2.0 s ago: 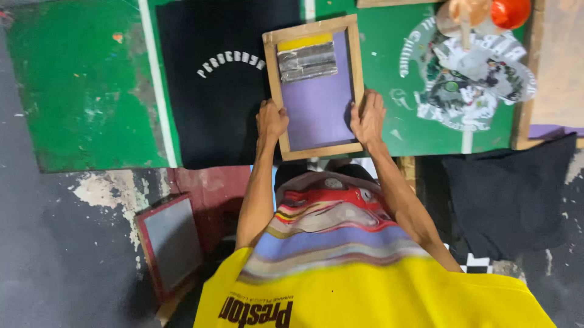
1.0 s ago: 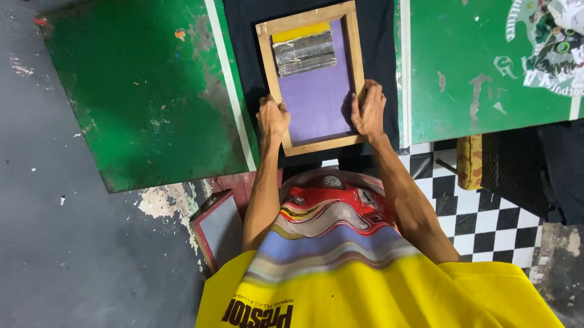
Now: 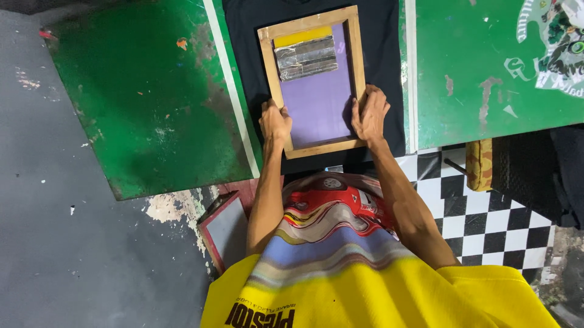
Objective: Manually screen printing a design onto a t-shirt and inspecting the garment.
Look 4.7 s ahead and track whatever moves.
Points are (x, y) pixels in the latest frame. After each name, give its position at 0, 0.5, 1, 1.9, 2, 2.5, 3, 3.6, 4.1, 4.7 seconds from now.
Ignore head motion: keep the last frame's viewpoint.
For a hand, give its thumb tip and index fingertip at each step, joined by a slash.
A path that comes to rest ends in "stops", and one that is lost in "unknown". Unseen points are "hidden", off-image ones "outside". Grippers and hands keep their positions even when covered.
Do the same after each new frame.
metal squeegee with yellow blade: (306, 54) (305, 54) (303, 55) (312, 111) (314, 134) (308, 89) (305, 89) (309, 112) (305, 80) (310, 115)
left hand: (283, 109)/(274, 104) (297, 99)/(299, 61) (302, 77)/(304, 47) (311, 123)/(313, 99) (314, 145)/(316, 126) (305, 102)/(309, 83) (302, 93)/(305, 78) (311, 128)/(308, 104) (304, 87)/(304, 70) (314, 129)/(311, 114)

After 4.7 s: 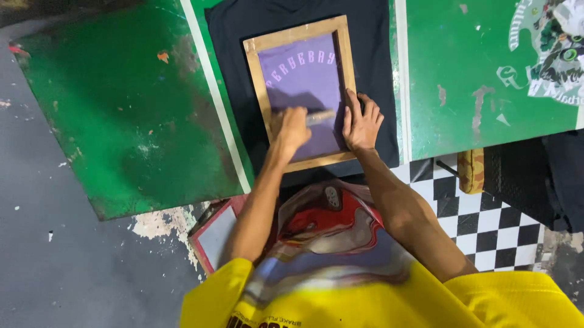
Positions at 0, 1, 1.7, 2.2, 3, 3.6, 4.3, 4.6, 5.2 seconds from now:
wooden screen printing frame with purple mesh: (304, 94) (304, 94) (304, 94) (304, 94) (304, 94) (304, 94) (294, 109) (297, 118) (300, 135)
metal squeegee with yellow blade: (305, 119) (309, 154) (293, 65) (309, 147) (299, 67) (290, 65) (288, 71) (291, 79) (290, 86)
left hand: (309, 133)/(306, 118) (309, 160)/(309, 146) (291, 66)/(290, 56) (309, 158)/(307, 140) (300, 75)/(299, 55) (283, 148)/(276, 116) (276, 169)/(272, 158) (276, 175)/(273, 162) (270, 182)/(271, 164)
right hand: (347, 108)/(349, 91) (345, 110)/(347, 91) (348, 110)/(349, 93) (346, 110)/(348, 91) (346, 112)/(348, 96) (331, 119)/(335, 96) (337, 165)/(335, 148) (338, 170)/(338, 158) (342, 178)/(347, 160)

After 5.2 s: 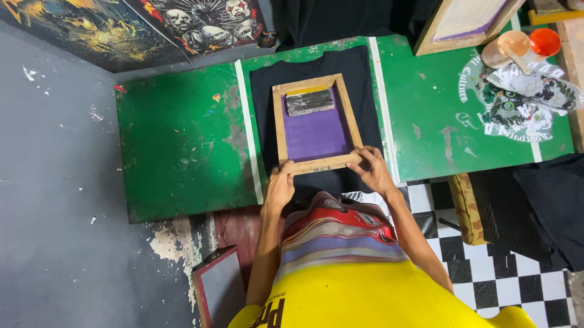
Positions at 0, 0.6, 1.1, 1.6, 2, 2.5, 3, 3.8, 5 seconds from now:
metal squeegee with yellow blade: (309, 100) (309, 100) (307, 104) (308, 98) (309, 103) (307, 101) (306, 106) (313, 136) (312, 136)
left hand: (291, 175)/(292, 161) (292, 175)/(293, 161) (294, 184)/(295, 174) (297, 158)/(293, 146) (305, 123)/(312, 101) (308, 121)/(311, 92) (309, 116)/(310, 95) (315, 144)/(319, 136) (314, 148)/(314, 128)
right hand: (349, 166)/(352, 152) (348, 165)/(352, 152) (345, 174)/(349, 165) (343, 148)/(353, 137) (342, 129)/(343, 117) (343, 129)/(340, 118) (342, 132)/(339, 121) (342, 129)/(338, 114) (342, 128)/(338, 114)

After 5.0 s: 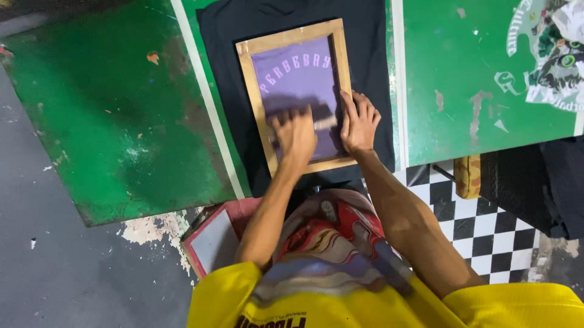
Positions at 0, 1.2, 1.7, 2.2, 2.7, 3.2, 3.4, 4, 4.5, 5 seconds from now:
metal squeegee with yellow blade: (304, 123) (296, 67) (311, 155) (298, 77) (308, 143) (297, 87) (297, 66) (291, 69) stops
left hand: (307, 134)/(306, 106) (298, 71)/(299, 54) (316, 152)/(315, 141) (300, 72)/(302, 64) (312, 144)/(312, 130) (300, 93)/(304, 71) (298, 64)/(300, 51) (303, 137)/(292, 103) (296, 167)/(274, 150) (282, 168)/(281, 155)
right hand: (345, 111)/(341, 91) (346, 114)/(343, 94) (345, 112)/(342, 92) (346, 112)/(342, 93) (346, 110)/(342, 90) (346, 111)/(343, 91) (346, 112)/(343, 93) (341, 108)/(338, 88) (330, 160)/(334, 132) (339, 163)/(337, 146)

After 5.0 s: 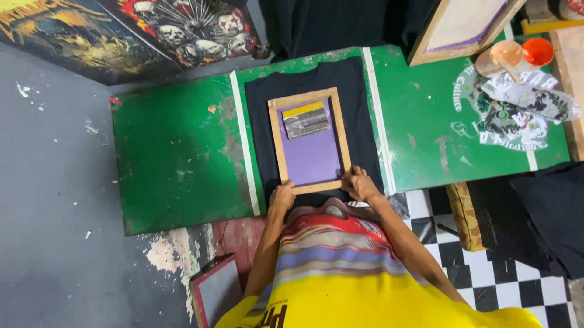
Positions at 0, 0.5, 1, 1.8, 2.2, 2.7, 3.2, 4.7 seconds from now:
metal squeegee with yellow blade: (306, 120) (308, 119) (306, 116) (306, 115) (304, 114) (308, 116) (307, 109) (318, 165)
left hand: (294, 197)/(294, 186) (292, 194)/(293, 182) (291, 193)/(291, 180) (295, 195)/(295, 184) (296, 176)/(292, 163) (305, 128)/(314, 110) (305, 125)/(311, 101) (319, 172)/(322, 157)
right hand: (344, 191)/(342, 178) (344, 190)/(345, 173) (345, 185)/(348, 171) (343, 189)/(344, 177) (335, 181)/(343, 165) (344, 132)/(347, 124) (346, 134)/(346, 124) (342, 124)/(338, 116)

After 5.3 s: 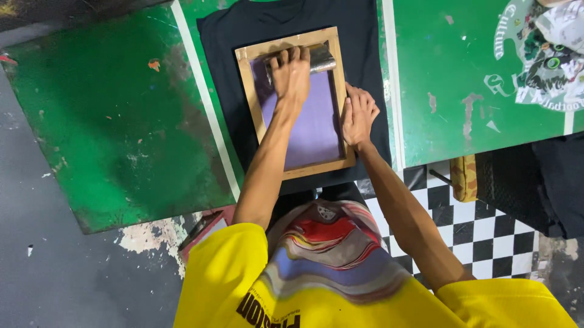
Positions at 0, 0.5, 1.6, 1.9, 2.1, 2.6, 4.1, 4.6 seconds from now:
metal squeegee with yellow blade: (300, 64) (316, 159) (315, 157) (306, 101) (301, 72) (317, 165) (305, 116) (290, 83)
left hand: (300, 68)/(304, 49) (320, 162)/(323, 146) (315, 162)/(318, 145) (304, 104)/(311, 90) (300, 78)/(306, 61) (319, 168)/(322, 153) (306, 128)/(310, 103) (286, 110)/(295, 72)

